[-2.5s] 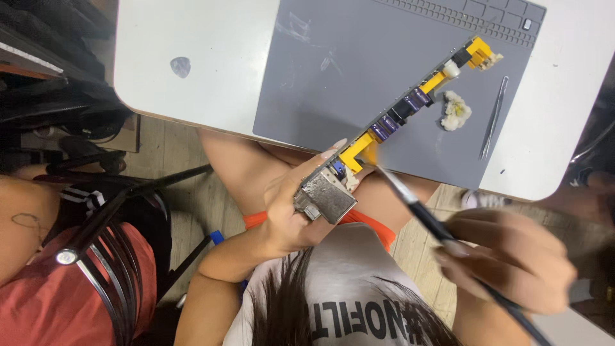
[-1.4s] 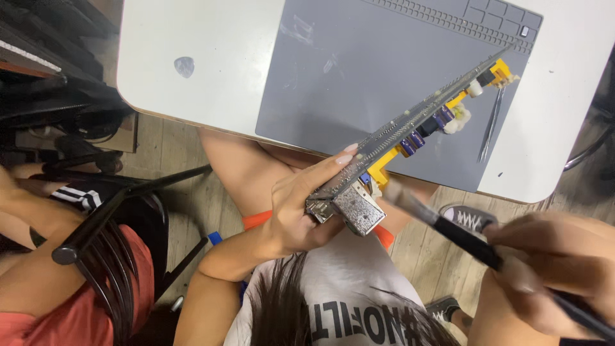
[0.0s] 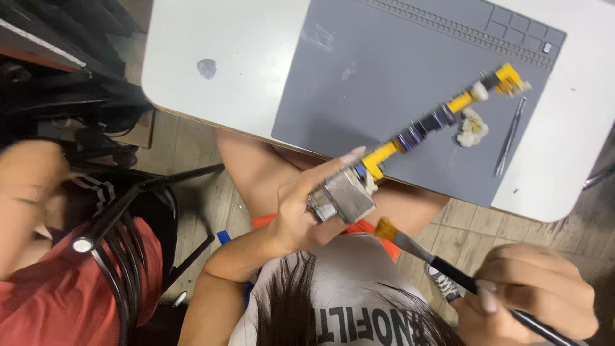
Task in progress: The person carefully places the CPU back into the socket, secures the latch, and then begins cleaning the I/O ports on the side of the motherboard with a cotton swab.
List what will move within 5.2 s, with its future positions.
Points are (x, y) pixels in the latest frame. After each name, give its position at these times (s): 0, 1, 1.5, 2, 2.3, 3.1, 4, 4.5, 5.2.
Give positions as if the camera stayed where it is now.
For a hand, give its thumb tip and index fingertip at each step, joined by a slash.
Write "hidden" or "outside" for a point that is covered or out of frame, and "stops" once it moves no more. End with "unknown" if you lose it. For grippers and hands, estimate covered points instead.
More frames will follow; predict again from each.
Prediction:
blue ASRock motherboard: (413, 139) (393, 128) (347, 116) (326, 102) (340, 107) (341, 97) (354, 102) stops
black-handled brush with orange bristles: (476, 286) (502, 233) (495, 151) (450, 106) stops
left hand: (352, 206)/(346, 156) (353, 200)/(341, 158) (308, 148)/(303, 127) (309, 143)/(297, 147) (319, 156)/(305, 171) (337, 154)/(342, 157) (332, 159)/(340, 173) (326, 175)/(303, 186) (313, 135)/(309, 139)
right hand: (478, 280)/(494, 304) (501, 262)/(509, 238) (524, 114)/(497, 137) (472, 96)/(462, 86) (428, 116)/(426, 101) (386, 92)/(401, 108) (479, 122)/(485, 120) (485, 143)/(479, 162) (498, 159)/(482, 180)

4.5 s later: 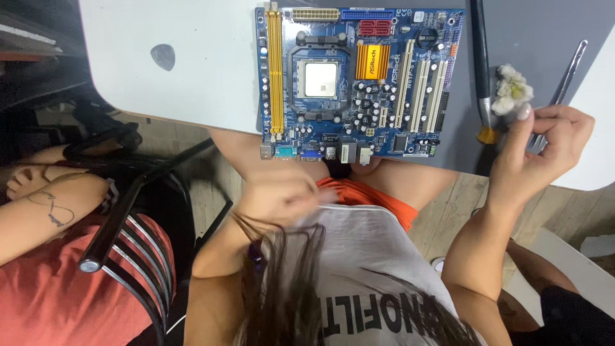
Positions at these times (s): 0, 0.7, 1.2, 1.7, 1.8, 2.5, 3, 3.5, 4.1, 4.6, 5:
stained white cotton wad: (512, 91) (512, 91) (512, 91) (512, 91) (512, 91) (512, 91) (512, 91) (512, 91) (512, 91) (526, 65) (444, 194)
left hand: (333, 196)/(310, 208) (307, 156)/(304, 160) (443, 260)/(475, 243) (460, 334)/(536, 265) (474, 322)/(528, 282) (384, 192)/(391, 184) (386, 158)/(391, 147) (385, 150)/(388, 142) (379, 147)/(389, 145) (396, 168)/(405, 165) (434, 197)/(433, 178)
right hand: (535, 109)/(526, 134) (554, 133)/(530, 158) (501, 208)/(483, 178) (554, 269)/(548, 207) (567, 289)/(571, 220) (456, 82)/(460, 82) (468, 75)/(474, 80) (575, 157)/(588, 155) outside (534, 77)/(541, 57) (459, 191)/(455, 183)

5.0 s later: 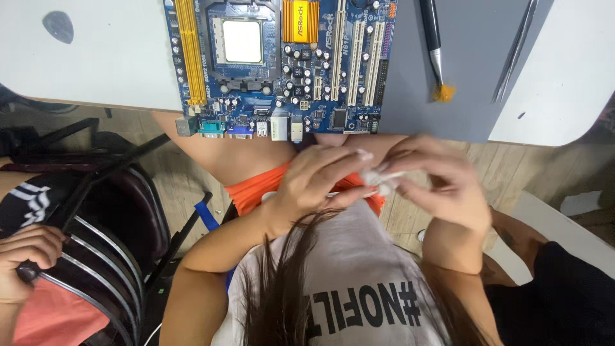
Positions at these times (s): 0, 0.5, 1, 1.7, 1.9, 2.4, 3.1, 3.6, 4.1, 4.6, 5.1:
stained white cotton wad: (379, 179) (365, 160) (376, 156) (330, 132) (320, 127) (275, 148) (244, 141) (257, 146) (300, 101) (379, 110) (380, 113)
left hand: (367, 182)/(364, 162) (354, 182)/(362, 170) (324, 170)/(325, 152) (305, 142)/(314, 149) (303, 136)/(310, 139) (294, 151)/(292, 146) (269, 146)/(266, 140) (255, 152)/(253, 151) (257, 170)/(257, 169) (283, 173)/(256, 141) (275, 178)/(259, 156)
right hand: (393, 176)/(388, 167) (353, 180)/(364, 149) (356, 166)/(372, 154) (326, 136)/(317, 141) (320, 128)/(314, 133) (277, 162)/(267, 167) (243, 147)/(237, 159) (248, 156)/(249, 156) (293, 105)/(302, 102) (386, 116)/(386, 83) (386, 116)/(385, 93)

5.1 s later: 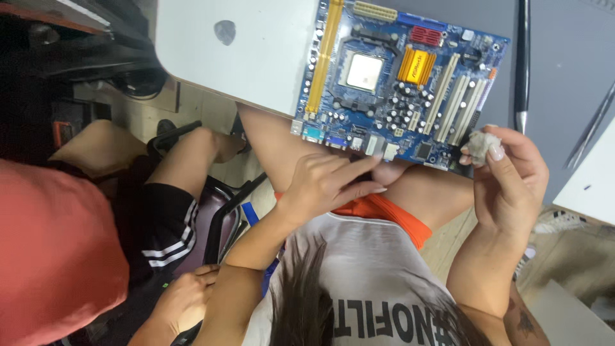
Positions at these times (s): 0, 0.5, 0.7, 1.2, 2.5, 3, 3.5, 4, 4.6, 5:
blue ASRock motherboard: (394, 83) (394, 83) (394, 83) (391, 83) (394, 68) (406, 49) (408, 103) (420, 122) (415, 131) (410, 125)
stained white cotton wad: (482, 147) (491, 138) (494, 135) (557, 133) (528, 120) (529, 120) (534, 119) stops
left hand: (379, 181)/(377, 157) (298, 131)/(294, 132) (301, 124)/(280, 118) (310, 124)/(292, 138) (294, 89)/(300, 74) (305, 33)/(299, 19) outside outside outside outside
right hand: (491, 150)/(491, 132) (498, 138)/(503, 128) (500, 133)/(510, 122) (556, 124)/(573, 118) (517, 119)/(531, 114) (515, 118)/(534, 113) (578, 197)/(586, 183) (550, 210)/(554, 203) (572, 214)/(531, 206) (606, 200)/(584, 200)

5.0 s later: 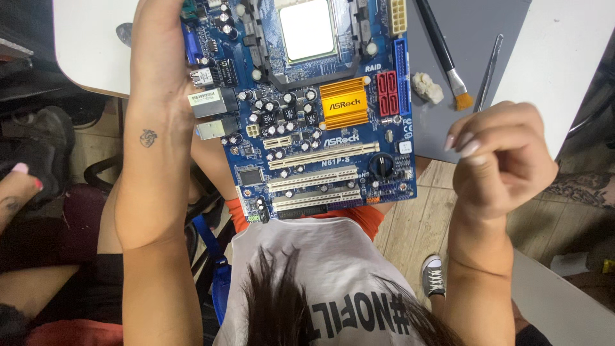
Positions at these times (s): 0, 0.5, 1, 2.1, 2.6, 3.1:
blue ASRock motherboard: (307, 102) (304, 83) (310, 77) (333, 55) (323, 51) (312, 46)
stained white cotton wad: (428, 88) (428, 88) (428, 88) (443, 79) (426, 82) (426, 82)
right hand: (475, 141)/(464, 146) (492, 102)/(504, 96) (394, 152)/(419, 104) (441, 91)/(448, 84) (452, 56)/(453, 67) (484, 62)/(475, 103)

